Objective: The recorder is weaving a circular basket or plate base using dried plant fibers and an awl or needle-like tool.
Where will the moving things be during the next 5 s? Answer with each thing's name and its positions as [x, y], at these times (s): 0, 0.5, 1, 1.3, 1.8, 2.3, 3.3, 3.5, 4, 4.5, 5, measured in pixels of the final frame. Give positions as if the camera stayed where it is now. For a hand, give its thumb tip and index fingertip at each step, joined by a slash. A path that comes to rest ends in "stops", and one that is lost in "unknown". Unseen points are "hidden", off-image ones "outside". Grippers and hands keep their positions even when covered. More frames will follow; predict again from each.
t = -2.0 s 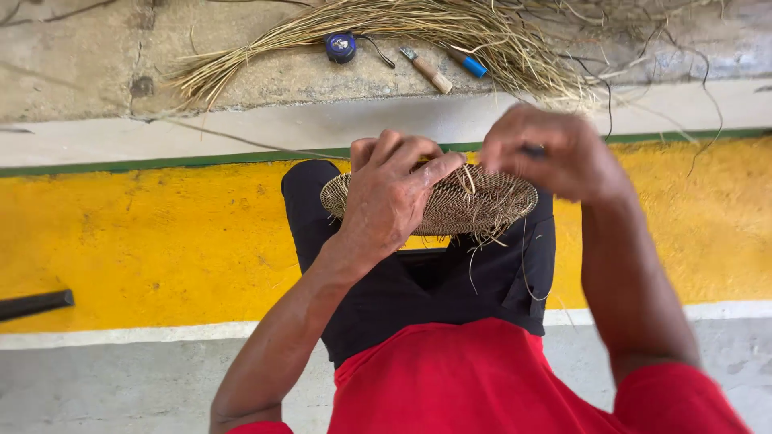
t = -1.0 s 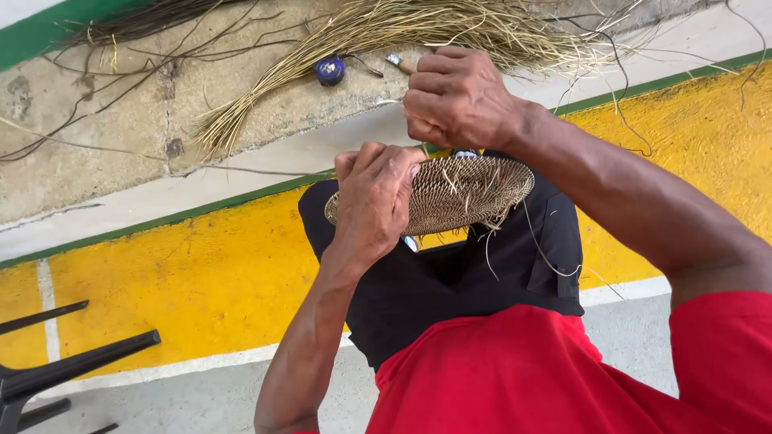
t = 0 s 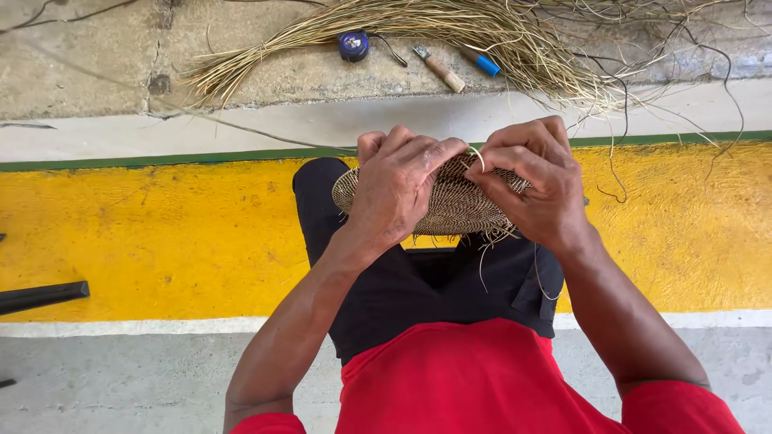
round woven fiber base: [437, 199] [436, 199] [460, 198] [463, 199] [467, 194] [464, 196] [435, 202] [446, 203] [473, 197] [474, 200] [451, 202]
left hand: [441, 169]/[464, 143] [438, 173]/[464, 152] [436, 180]/[466, 163] [437, 181]/[464, 164] [447, 159]/[451, 149] [434, 161]/[450, 141] [433, 164]/[451, 139] [432, 168]/[450, 149] [440, 174]/[462, 162] [445, 168]/[448, 160] [454, 191]/[468, 175]
right hand: [472, 178]/[483, 168] [480, 165]/[481, 156] [455, 144]/[452, 140] [449, 166]/[441, 166] [436, 128]/[458, 135] [456, 122]/[451, 122] [452, 160]/[468, 152] [460, 188]/[452, 159] [455, 147]/[454, 145] [443, 122]/[470, 129] [494, 207]/[497, 172]

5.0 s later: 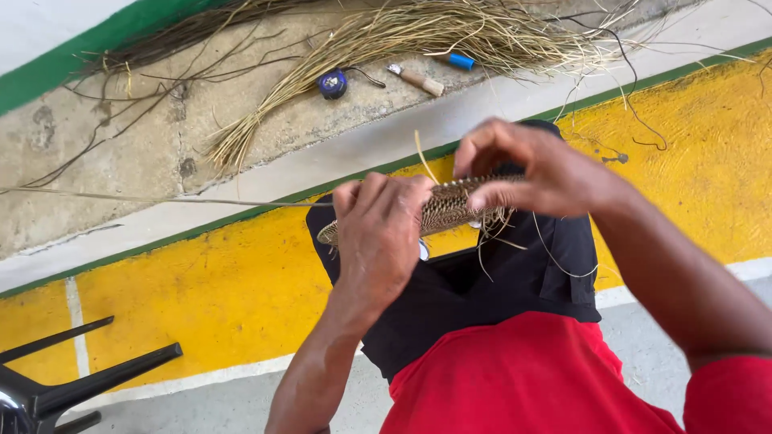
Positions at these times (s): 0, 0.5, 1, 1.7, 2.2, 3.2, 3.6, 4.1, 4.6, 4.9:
round woven fiber base: [425, 211] [427, 228] [430, 229] [423, 232] [436, 217] [422, 207] [417, 206] [424, 207] [432, 204] [431, 202]
left hand: [422, 201]/[429, 183] [408, 276]/[403, 249] [425, 256]/[411, 237] [446, 258]/[409, 264] [436, 203]/[447, 185] [429, 171]/[451, 148] [427, 170]/[454, 144] [433, 180]/[459, 161] [428, 166]/[427, 144] [431, 162]/[428, 159]
right hand: [471, 201]/[464, 167] [497, 260]/[482, 238] [489, 257]/[470, 245] [494, 252]/[473, 238] [487, 201]/[470, 156] [467, 188]/[462, 171] [468, 164]/[472, 154] [462, 155]/[440, 146] [455, 115]/[439, 112] [429, 149]/[427, 142]

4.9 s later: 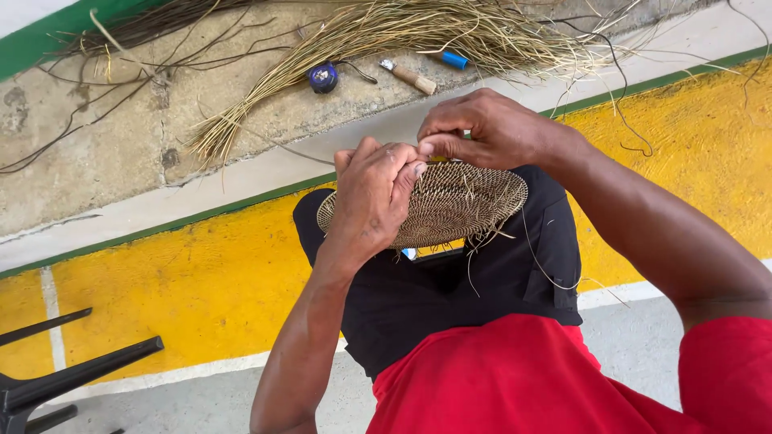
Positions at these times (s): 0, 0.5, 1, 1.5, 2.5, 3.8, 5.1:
round woven fiber base: [423, 205] [418, 204] [412, 207] [407, 206] [411, 216] [439, 206] [429, 208]
left hand: [426, 166]/[423, 162] [421, 167]/[423, 162] [424, 167]/[439, 152] [422, 163]/[440, 149] [420, 181]/[442, 163] [419, 173]/[417, 167] [416, 182]/[417, 169]
right hand: [425, 153]/[423, 146] [433, 125]/[452, 127] [453, 144]/[445, 143] [452, 165]/[455, 157] [447, 155]/[446, 133] [423, 161]/[441, 158] [437, 181]/[430, 165]

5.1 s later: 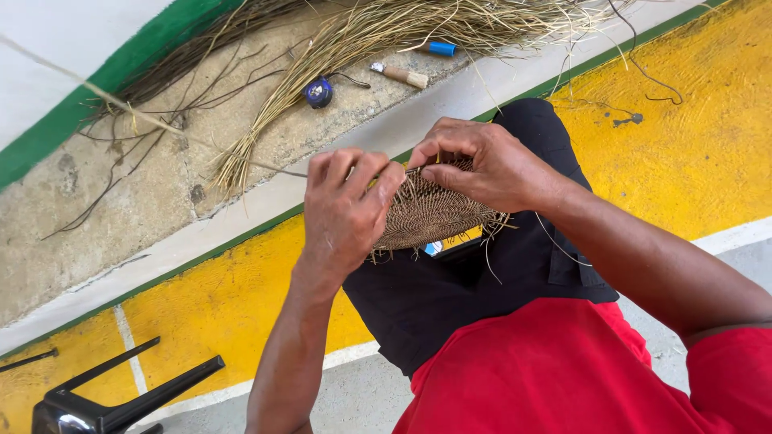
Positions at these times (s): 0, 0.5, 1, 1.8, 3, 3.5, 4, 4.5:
round woven fiber base: [420, 207] [416, 206] [399, 192] [408, 200] [378, 230] [392, 242] [417, 228] [420, 224]
blue-handled awl: [434, 47] [434, 47] [446, 88] [479, 205] [408, 283] [348, 198] [384, 144] [391, 132]
wooden-handled knife: [401, 75] [401, 75] [401, 75] [401, 75] [401, 75] [381, 86] [514, 85] [512, 148]
left hand: [401, 185]/[399, 172] [399, 209]/[393, 191] [388, 198]/[379, 173] [399, 172]/[399, 163] [377, 225]/[372, 210] [322, 191]/[328, 192] [371, 158]/[372, 159] [467, 188]/[464, 159]
right hand: [425, 179]/[416, 164] [450, 160]/[438, 149] [430, 61]/[422, 50] [491, 224]/[475, 181] [470, 190]/[461, 170] [393, 100]/[390, 79] [519, 93]/[514, 85] [514, 151]/[513, 147]

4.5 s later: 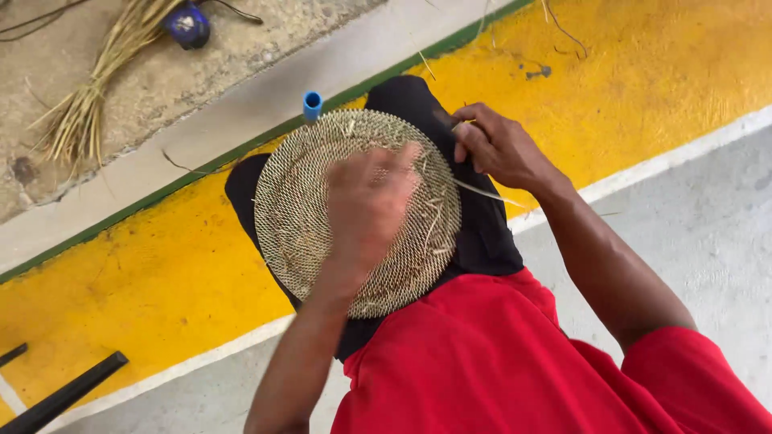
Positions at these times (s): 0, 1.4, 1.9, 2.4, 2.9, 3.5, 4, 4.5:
wooden-handled knife: [456, 128] [464, 140] [473, 194] [502, 146] [458, 119] [421, 165] [424, 166] [425, 140]
thin dried fiber strand: [482, 193] hidden [352, 155] [427, 170] [397, 164] [403, 190] [408, 193] [391, 175]
left hand: [414, 179]/[412, 147] [378, 143]/[379, 136] [298, 107]/[310, 102] [201, 99]/[150, 89] [391, 181]/[383, 170] [402, 191]/[415, 198] [405, 202]/[417, 211] [395, 192]/[399, 198]
right hand: [459, 132]/[455, 125] [459, 155]/[443, 137] [459, 212]/[453, 210] [477, 164]/[475, 174] [439, 140]/[439, 170] [425, 167]/[414, 148] [432, 171]/[427, 145] [444, 136]/[431, 108]

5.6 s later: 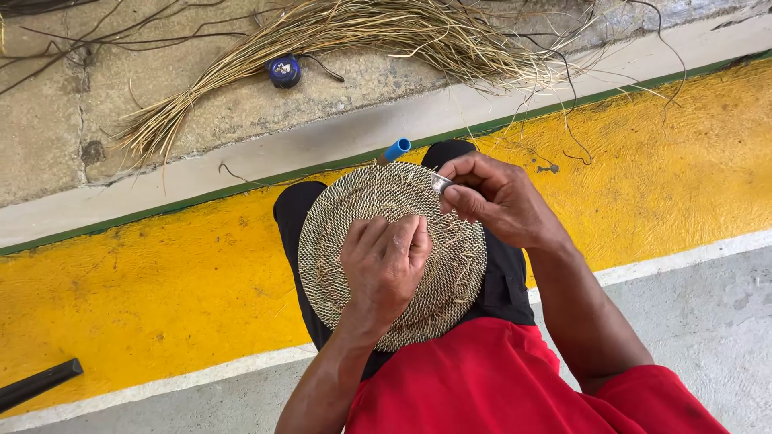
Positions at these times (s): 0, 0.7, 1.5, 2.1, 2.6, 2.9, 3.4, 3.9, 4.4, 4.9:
round woven fiber base: [392, 256] [392, 256] [392, 256] [392, 256] [391, 244] [393, 223] [401, 220] [382, 189] [386, 200] [376, 227]
blue-handled awl: [394, 151] [394, 151] [394, 151] [394, 151] [393, 137] [397, 127] [480, 256] [460, 257] [481, 317] [481, 317]
wooden-handled knife: [449, 187] [423, 202] [371, 75] [383, 56] stops
thin dried fiber strand: [432, 207] [407, 208] [391, 199] [411, 193] [498, 145] [568, 107] [505, 172] [507, 201] [509, 222] [411, 198]
left hand: [428, 222]/[419, 217] [412, 210]/[411, 214] [376, 223]/[384, 226] [403, 189]/[402, 188] [351, 139]/[350, 142] [357, 125]/[360, 134] [431, 182]/[438, 171] [380, 135]/[389, 130] [381, 123]/[379, 124] [382, 196]/[376, 174]
right hand: [452, 191]/[442, 179] [429, 208]/[416, 185] [369, 81]/[359, 72] [423, 191]/[419, 199] [724, 124]/[692, 119] [545, 137]/[548, 133] [486, 211]/[485, 205] [473, 259]/[473, 251] [487, 275]/[488, 273] [418, 205]/[424, 204]

